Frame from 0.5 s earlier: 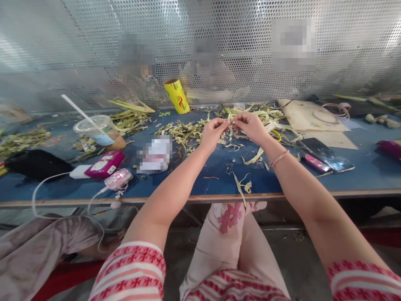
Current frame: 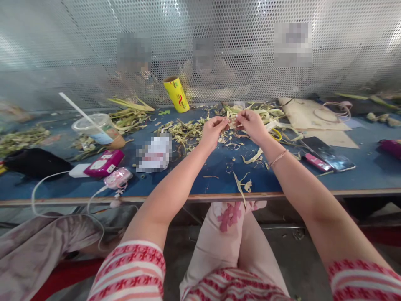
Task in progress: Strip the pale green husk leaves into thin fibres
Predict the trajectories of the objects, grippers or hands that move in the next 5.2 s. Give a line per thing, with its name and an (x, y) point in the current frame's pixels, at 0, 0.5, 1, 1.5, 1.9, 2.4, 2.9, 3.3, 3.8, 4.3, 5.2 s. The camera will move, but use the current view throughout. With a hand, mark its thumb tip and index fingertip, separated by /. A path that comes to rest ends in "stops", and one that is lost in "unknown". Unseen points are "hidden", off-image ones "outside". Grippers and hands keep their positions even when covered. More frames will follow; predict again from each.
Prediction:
left hand: (229, 118)/(228, 120) (234, 125)/(234, 126) (236, 124)/(234, 125) (234, 120)/(233, 123) (236, 121)/(234, 122) (234, 122)/(234, 121) (235, 123)/(234, 122) (234, 123)/(232, 123) (230, 120)/(229, 121) stops
right hand: (234, 116)/(237, 118) (236, 116)/(239, 117) (237, 116)/(237, 117) (234, 114)/(236, 117) (235, 112)/(236, 116) (230, 114)/(234, 117) (233, 121)/(235, 119) (232, 120)/(231, 122) (229, 121)/(230, 119) (231, 123)/(230, 123) (237, 132)/(227, 125)

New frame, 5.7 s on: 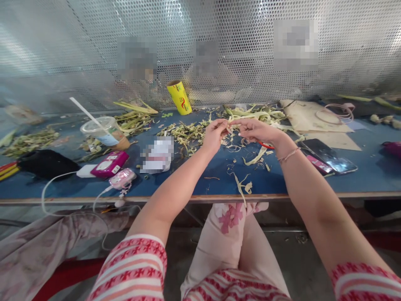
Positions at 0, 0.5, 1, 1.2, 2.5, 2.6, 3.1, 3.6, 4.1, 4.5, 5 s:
right hand: (237, 136)/(227, 127) (230, 129)/(232, 130) (232, 131)/(231, 132) (231, 132)/(230, 134) (235, 122)/(238, 122) (237, 121)/(240, 118) (232, 122)/(235, 125) (234, 127)/(234, 129) (236, 129)/(236, 129) (237, 125)/(232, 120) (234, 127)/(232, 129)

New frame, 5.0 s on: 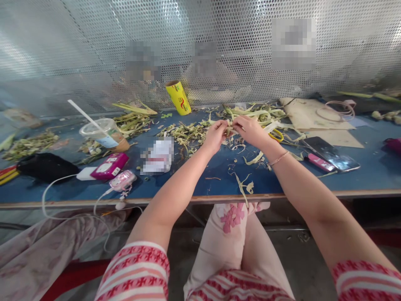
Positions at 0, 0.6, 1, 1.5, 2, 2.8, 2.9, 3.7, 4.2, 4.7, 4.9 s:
left hand: (230, 120)/(227, 126) (223, 122)/(222, 129) (228, 119)/(225, 128) (232, 129)/(230, 132) (232, 130)/(230, 130) (231, 129)/(232, 127) stops

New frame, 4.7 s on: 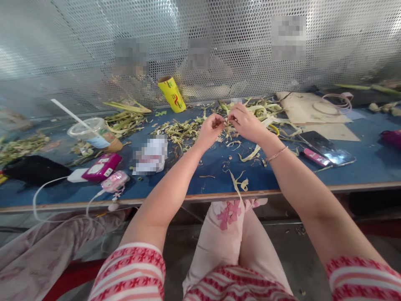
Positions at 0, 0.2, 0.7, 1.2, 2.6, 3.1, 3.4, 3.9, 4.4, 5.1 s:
left hand: (225, 124)/(223, 123) (225, 124)/(222, 123) (226, 121)/(221, 122) (223, 121)/(223, 121) (224, 122)/(226, 126) (223, 122)/(225, 124) (223, 122)/(225, 125) (226, 117)/(222, 121) (225, 115)/(222, 119) (228, 120)/(223, 122)

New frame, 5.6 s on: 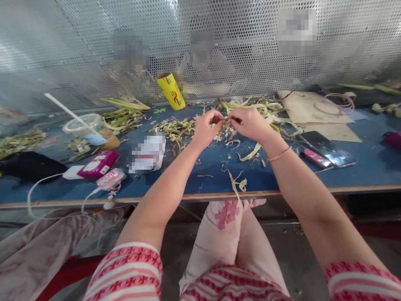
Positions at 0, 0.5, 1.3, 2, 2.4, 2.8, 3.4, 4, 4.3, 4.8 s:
pale green husk strip: (226, 119) (224, 117) (224, 118) (227, 123) (229, 122) (234, 123) (230, 120) (233, 117) (231, 121) (223, 121)
left hand: (223, 121)/(223, 121) (222, 118)/(221, 118) (224, 115)/(224, 116) (223, 119)/(227, 119) (225, 119)/(230, 116) (230, 120)/(232, 120) (226, 118)/(227, 122) (231, 118)/(231, 124) (229, 122)/(229, 126) (221, 119)/(221, 122)
right hand: (233, 121)/(229, 125) (230, 119)/(224, 118) (223, 116)/(226, 116) (224, 114)/(228, 114) (226, 113)/(228, 113) (227, 115)/(230, 113) (227, 118)/(230, 116) (231, 123)/(235, 118) (231, 114)/(233, 115) (224, 122)/(222, 126)

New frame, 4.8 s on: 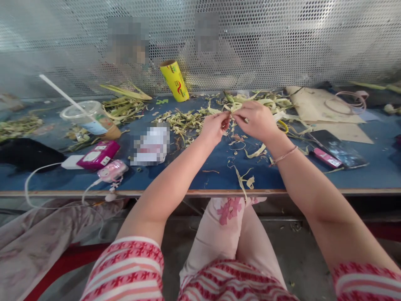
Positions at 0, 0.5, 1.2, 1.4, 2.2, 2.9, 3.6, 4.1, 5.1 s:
left hand: (229, 113)/(229, 115) (231, 110)/(234, 115) (235, 109)/(234, 108) (235, 109)/(232, 112) (234, 112)/(233, 115) (232, 110)/(233, 112) (235, 107)/(234, 114) (234, 109)/(232, 112) (235, 107)/(233, 111)
right hand: (233, 116)/(230, 121) (239, 111)/(234, 112) (237, 112)/(235, 113) (238, 112)/(235, 115) (238, 113)/(234, 116) (237, 110)/(235, 113) (236, 110)/(232, 115) (238, 108)/(234, 112) (232, 106)/(234, 108)

